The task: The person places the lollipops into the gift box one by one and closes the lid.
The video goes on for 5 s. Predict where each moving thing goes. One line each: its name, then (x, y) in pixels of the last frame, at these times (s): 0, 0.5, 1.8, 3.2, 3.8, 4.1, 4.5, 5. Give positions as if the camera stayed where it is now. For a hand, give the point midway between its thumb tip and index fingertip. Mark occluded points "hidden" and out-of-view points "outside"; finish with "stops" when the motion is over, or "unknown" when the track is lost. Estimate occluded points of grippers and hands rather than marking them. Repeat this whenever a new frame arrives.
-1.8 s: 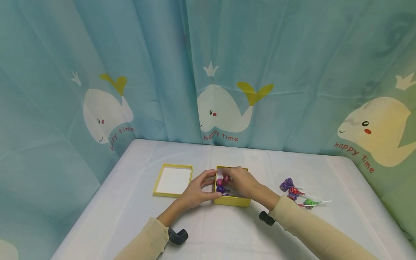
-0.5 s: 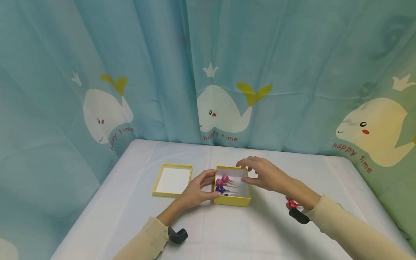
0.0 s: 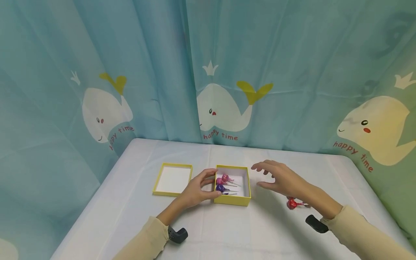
red lollipop: (292, 204) hidden (293, 203) (294, 201) (287, 185) (279, 176) (266, 165) (248, 162)
right hand: (255, 178) (279, 193) (291, 206) (292, 205) (286, 188) (279, 179) (265, 169) (247, 165)

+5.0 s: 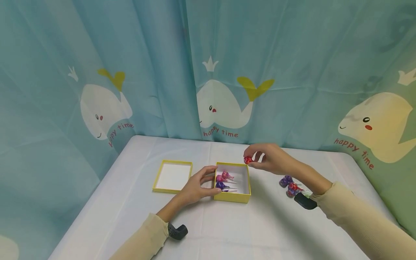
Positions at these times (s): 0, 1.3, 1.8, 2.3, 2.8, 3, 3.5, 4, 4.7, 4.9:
red lollipop: (248, 160) (223, 178) stops
right hand: (247, 163) (221, 182) (219, 182) (219, 182) (220, 182) (221, 180) (235, 174) (263, 171) (284, 172) (286, 174)

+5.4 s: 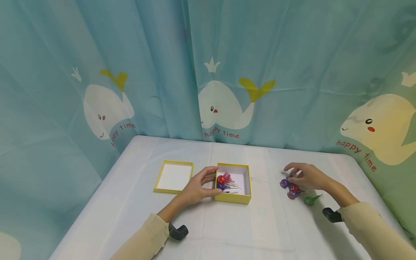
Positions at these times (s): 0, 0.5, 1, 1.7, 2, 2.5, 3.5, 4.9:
purple lollipop: (289, 179) (290, 178) (290, 177) (273, 159) (252, 158) (230, 165) (223, 174) (223, 173)
right hand: (286, 178) (288, 180) (289, 180) (274, 162) (253, 161) (229, 168) (221, 175) (226, 174)

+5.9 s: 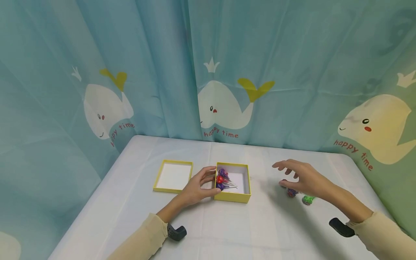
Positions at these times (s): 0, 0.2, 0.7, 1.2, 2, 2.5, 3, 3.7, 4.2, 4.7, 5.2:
green lollipop: (307, 200) (307, 200) (307, 200) (307, 200) (310, 201) (312, 202) (304, 188) (267, 163) (244, 163) (229, 176) (222, 184)
right hand: (277, 177) (288, 182) (304, 196) (308, 202) (310, 205) (312, 206) (305, 191) (268, 167) (244, 166) (228, 178) (221, 187)

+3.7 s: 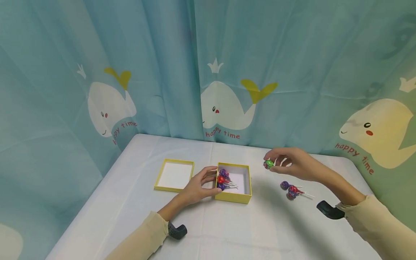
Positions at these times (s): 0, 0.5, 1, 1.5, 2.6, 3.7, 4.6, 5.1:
green lollipop: (268, 164) (245, 164) (230, 176) (223, 184) stops
right hand: (269, 168) (245, 167) (229, 179) (222, 187) (221, 189) (249, 170) (274, 175) (280, 180)

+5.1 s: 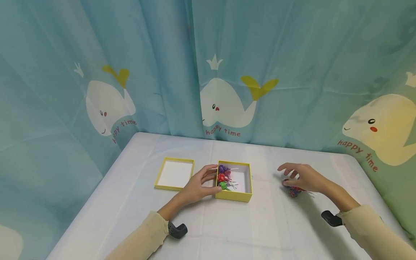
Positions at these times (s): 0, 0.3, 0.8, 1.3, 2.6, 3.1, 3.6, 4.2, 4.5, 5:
purple lollipop: (286, 183) (286, 183) (286, 183) (286, 183) (270, 163) (247, 158) (231, 164) (227, 168) stops
right hand: (281, 179) (282, 182) (284, 186) (284, 187) (269, 167) (246, 160) (230, 165) (224, 172) (223, 175) (222, 175)

